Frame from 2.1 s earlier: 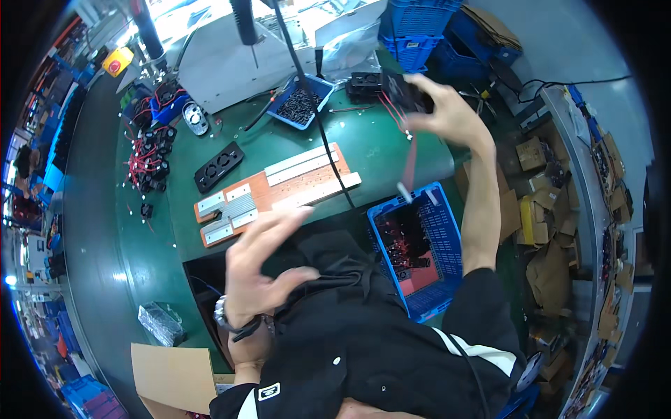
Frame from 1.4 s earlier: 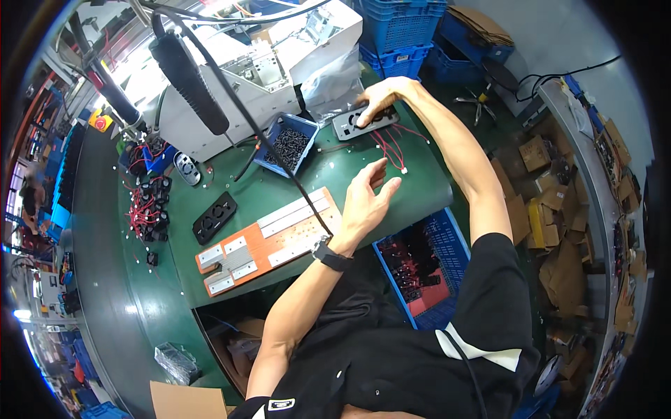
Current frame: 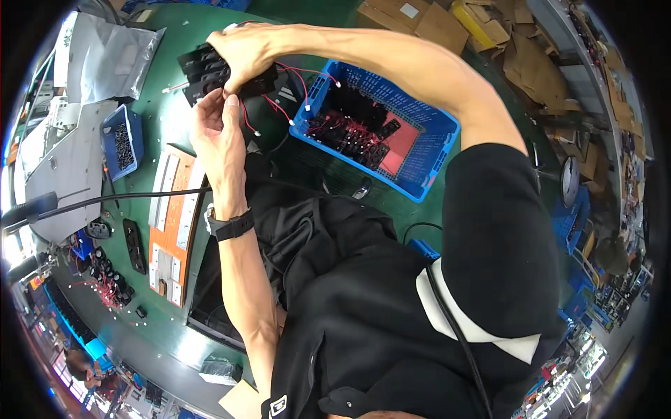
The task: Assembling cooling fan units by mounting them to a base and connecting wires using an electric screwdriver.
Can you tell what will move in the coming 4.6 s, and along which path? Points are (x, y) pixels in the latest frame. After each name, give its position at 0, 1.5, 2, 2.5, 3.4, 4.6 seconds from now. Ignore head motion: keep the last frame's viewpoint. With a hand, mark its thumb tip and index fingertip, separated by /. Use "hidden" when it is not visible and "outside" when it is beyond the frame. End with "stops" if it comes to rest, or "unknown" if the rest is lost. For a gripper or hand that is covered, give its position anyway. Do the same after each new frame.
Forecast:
black dual-fan assembly with red wires: (215, 69) (387, 162) hidden hidden hidden hidden
stack of black fan assemblies: (210, 82) (397, 167) hidden hidden hidden hidden
small black fan with red wire: (141, 311) (141, 311) (141, 311) (141, 311) (157, 343) hidden
right hand: (229, 95)/(222, 43) (372, 177)/(384, 184) (356, 139)/(352, 133) (310, 173)/(288, 157) (240, 275)/(218, 267) (204, 269)/(191, 288)

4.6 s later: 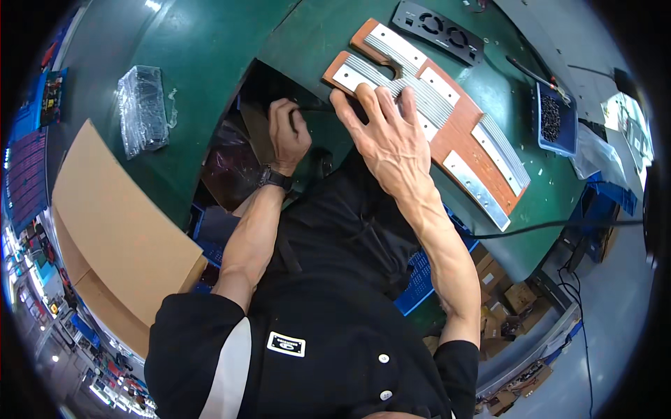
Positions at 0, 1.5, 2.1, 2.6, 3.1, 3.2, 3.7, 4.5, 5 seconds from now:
left hand: (291, 110)/(289, 104) (311, 112)/(309, 108) (322, 157)/(319, 151) (321, 221)/(319, 221) (382, 155)/(379, 156) (395, 139)/(393, 139) (445, 114)/(443, 114) (404, 81)/(399, 80) (308, 123)/(302, 119)
right hand: (364, 125)/(339, 93) (358, 95)/(325, 70) (351, 99)/(327, 78) (376, 136)/(340, 107) (386, 155)/(370, 125) (393, 155)/(384, 123) (382, 222)/(403, 187) (335, 157)/(335, 125) (360, 203)/(364, 199)

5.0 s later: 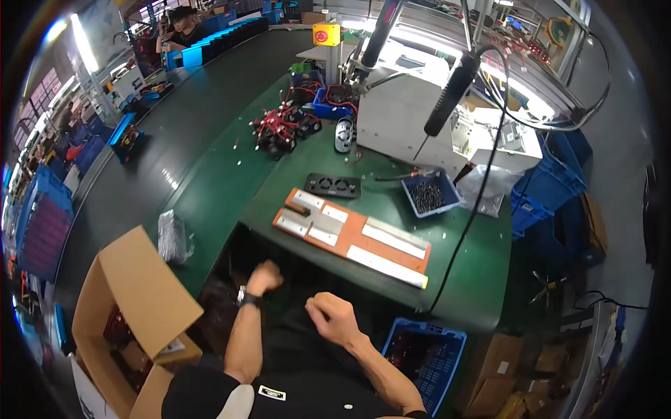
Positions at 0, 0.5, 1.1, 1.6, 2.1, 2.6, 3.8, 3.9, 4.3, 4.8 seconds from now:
small black fan with red wire: hidden (405, 314) (371, 245) (370, 245) (374, 245) (373, 239) (374, 246) stops
small black fan with red wire: hidden hidden hidden hidden hidden hidden (319, 172) (373, 221) (400, 290) (397, 260)
left hand: (279, 279)/(275, 278) (379, 321)/(360, 318) (357, 236)/(359, 225) (366, 246)/(376, 228) (362, 243)/(369, 226) (365, 238)/(372, 220) (313, 182)/(318, 167) (355, 231)/(371, 220) (369, 288)/(389, 265) (367, 263)/(378, 240)
right hand: (307, 306)/(309, 303) (400, 307)/(392, 282) (371, 254)/(390, 227) (426, 249)/(432, 240) (426, 252)/(426, 249) (434, 241)/(432, 237) (427, 273)/(428, 267) (393, 283)/(399, 265) (391, 302)/(408, 272) (388, 272)/(399, 250)

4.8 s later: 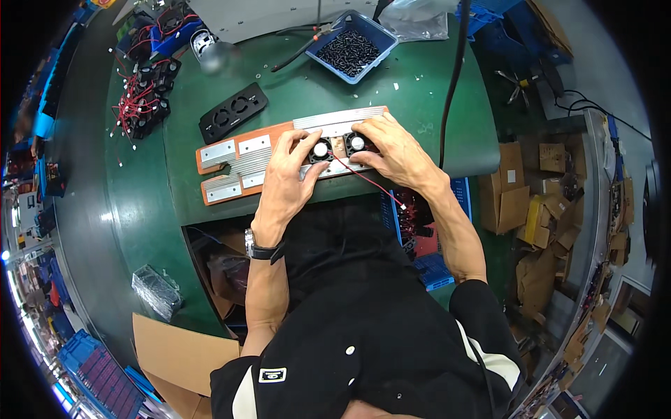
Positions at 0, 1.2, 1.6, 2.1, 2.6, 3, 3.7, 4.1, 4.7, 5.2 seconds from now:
black plate with two fan grilles: (233, 112) (233, 112) (241, 104) (233, 109) (232, 113) (231, 116) (336, 150) stops
black electric screwdriver: outside outside outside outside outside outside (473, 3) (484, 16) (522, 65) (538, 87)
left hand: (325, 166)/(320, 135) (245, 126)/(230, 98) (238, 127)/(224, 101) (231, 127)/(218, 103) (233, 135)/(218, 107) (237, 134)/(217, 104) (339, 155)/(331, 111) (347, 108)/(342, 91) (299, 118)/(318, 111) (327, 144)/(329, 133)
right hand: (354, 160)/(351, 129) (344, 104)/(342, 68) unknown

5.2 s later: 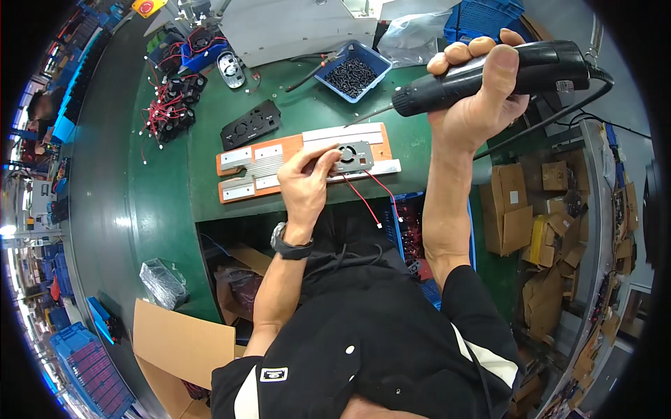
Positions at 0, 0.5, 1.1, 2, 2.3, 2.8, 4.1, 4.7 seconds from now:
black electric screwdriver: (489, 78) (445, 79) (435, 76) (406, 72) (414, 71) (462, 81) (413, 90) (386, 87)
right hand: (503, 60)/(499, 34) (404, 70)/(429, 42) (393, 68)/(416, 42) (344, 88)/(361, 60) (370, 70)/(386, 46) (493, 71)/(466, 32) (369, 94)/(386, 58) (326, 123)/(344, 72)

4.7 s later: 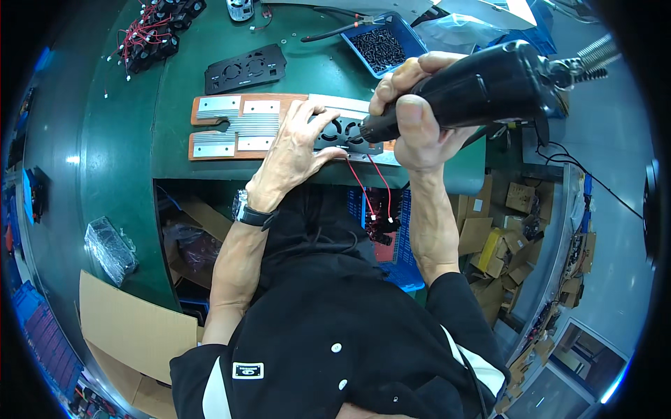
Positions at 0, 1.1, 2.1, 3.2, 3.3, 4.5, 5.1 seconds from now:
black electric screwdriver: (461, 92) (524, 44) (545, 106) (450, 51) (450, 53) (474, 27) (523, 40)
left hand: (341, 155)/(338, 113) (337, 143)/(330, 98) (341, 123)/(346, 115) (337, 149)/(340, 109) (337, 150)/(341, 109) (336, 153)/(336, 111) (391, 61)/(384, 38)
right hand: (391, 106)/(425, 53) (518, 18)/(515, 17) (585, 115)/(550, 63) (390, 37)/(408, 21) (392, 37)/(408, 22) (453, 3)/(470, 9) (521, 13)/(521, 19)

